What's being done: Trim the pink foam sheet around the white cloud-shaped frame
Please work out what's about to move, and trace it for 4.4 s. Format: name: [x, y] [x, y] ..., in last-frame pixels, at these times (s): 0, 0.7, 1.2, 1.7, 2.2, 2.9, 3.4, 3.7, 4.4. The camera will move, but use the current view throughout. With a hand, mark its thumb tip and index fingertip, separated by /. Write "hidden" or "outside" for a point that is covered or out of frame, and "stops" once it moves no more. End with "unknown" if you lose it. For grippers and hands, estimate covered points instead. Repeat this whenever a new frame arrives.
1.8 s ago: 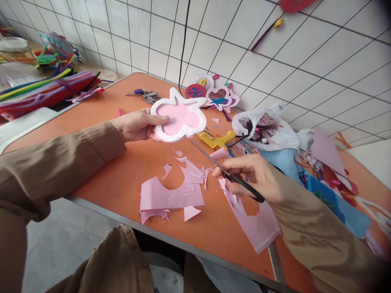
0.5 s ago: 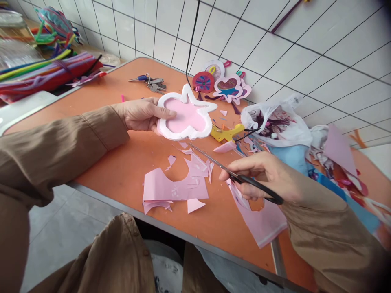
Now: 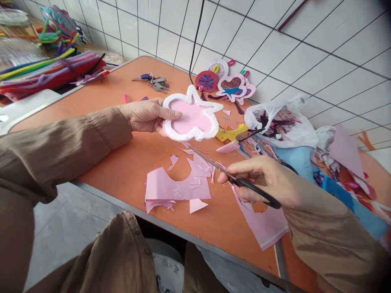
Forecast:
white cloud-shaped frame: [191, 116] [197, 123] stops
cloud-shaped pink foam sheet: [190, 118] [197, 125] stops
black-handled scissors: [234, 179] [223, 179] stops
left hand: [182, 117]/[187, 114] [193, 124]/[192, 126] [190, 125]/[194, 126] [191, 125]/[192, 127] [190, 121]/[193, 121] [190, 123]/[195, 123] stops
right hand: [227, 196]/[219, 186] [220, 199]/[213, 188] [215, 195]/[211, 186] [215, 194]/[213, 187] [217, 199]/[213, 186] [215, 194]/[212, 185] [217, 189]/[213, 184] [217, 188]/[213, 185] [215, 193]/[213, 186]

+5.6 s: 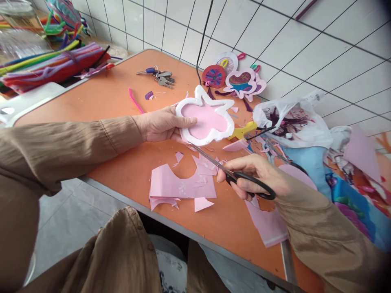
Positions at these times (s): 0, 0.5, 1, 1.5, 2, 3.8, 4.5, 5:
left hand: [202, 123]/[207, 115] [201, 125]/[203, 114] [200, 124]/[204, 112] [201, 119]/[208, 116] [199, 118]/[204, 116] [204, 121]/[212, 113] [202, 123]/[208, 122] [200, 124]/[206, 126]
right hand: [224, 187]/[219, 182] [219, 190]/[219, 184] [228, 185]/[221, 183] [225, 187]/[219, 183] [223, 188]/[219, 183] [230, 195]/[225, 185] [223, 187]/[215, 181] [220, 187]/[212, 181]

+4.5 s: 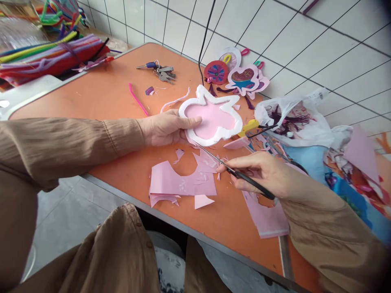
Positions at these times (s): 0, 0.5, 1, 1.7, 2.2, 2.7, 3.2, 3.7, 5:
white cloud-shaped frame: [210, 117] [211, 119] [209, 118] [207, 114] [206, 113] [207, 111] [206, 110] stops
cloud-shaped pink foam sheet: [210, 120] [211, 122] [209, 120] [207, 116] [206, 115] [207, 113] [206, 112] stops
black-handled scissors: [234, 172] [231, 172] [229, 171] [227, 168] [225, 170] [226, 170] [222, 169] [220, 168] [217, 168]
left hand: [204, 120]/[210, 119] [201, 121]/[207, 123] [201, 120]/[206, 122] [200, 116]/[208, 112] [203, 115]/[207, 108] [204, 113]/[206, 108] [203, 113]/[203, 110] [203, 111]/[201, 109] [201, 110]/[199, 108]

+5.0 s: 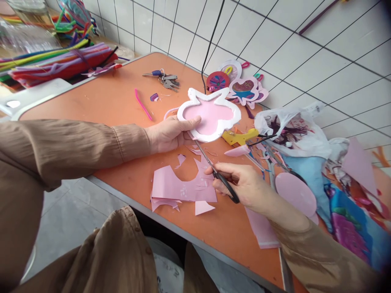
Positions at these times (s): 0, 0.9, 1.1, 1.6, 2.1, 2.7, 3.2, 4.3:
black-handled scissors: [218, 174] [218, 175] [217, 174] [213, 173] [215, 174] [215, 173] [214, 173] [242, 168]
right hand: [202, 183]/[206, 179] [202, 184]/[204, 180] [200, 183]/[204, 180] [196, 181]/[202, 180] [198, 185]/[204, 181] [198, 183]/[203, 180] [200, 183]/[203, 181] [240, 172]/[235, 166]

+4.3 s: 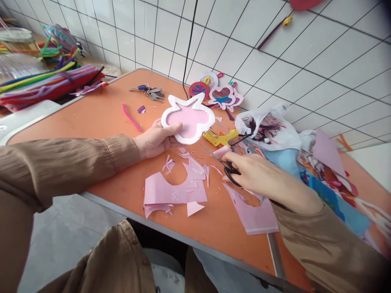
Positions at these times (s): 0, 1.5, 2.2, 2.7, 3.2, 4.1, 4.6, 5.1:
white cloud-shaped frame: [188, 120] hidden [218, 138] [221, 119] [201, 130] [196, 137] [194, 137] [197, 133]
cloud-shaped pink foam sheet: [188, 121] hidden [219, 140] [220, 120] [201, 132] [195, 138] [194, 138] [196, 133]
black-handled scissors: [228, 168] [216, 172] stops
right hand: [228, 171]/[223, 167] [243, 140]/[239, 112] [223, 124]/[241, 144] [238, 110]/[243, 128] [219, 131]/[221, 142] [210, 133]/[219, 150] [205, 132]/[219, 152] unknown

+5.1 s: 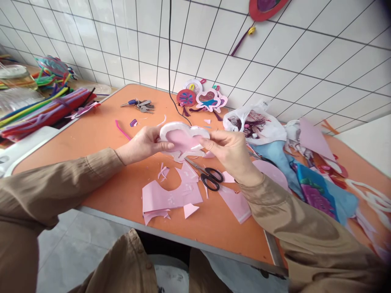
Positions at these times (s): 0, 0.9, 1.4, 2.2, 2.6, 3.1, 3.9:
white cloud-shaped frame: [185, 141] [182, 134] stops
cloud-shaped pink foam sheet: [183, 141] [182, 136] [181, 138] [179, 133] stops
left hand: [181, 146]/[178, 141] [175, 138]/[172, 139] [165, 133]/[173, 125] [175, 132]/[165, 135] [172, 129]/[164, 136] [161, 116]/[161, 136] [173, 128]/[166, 137]

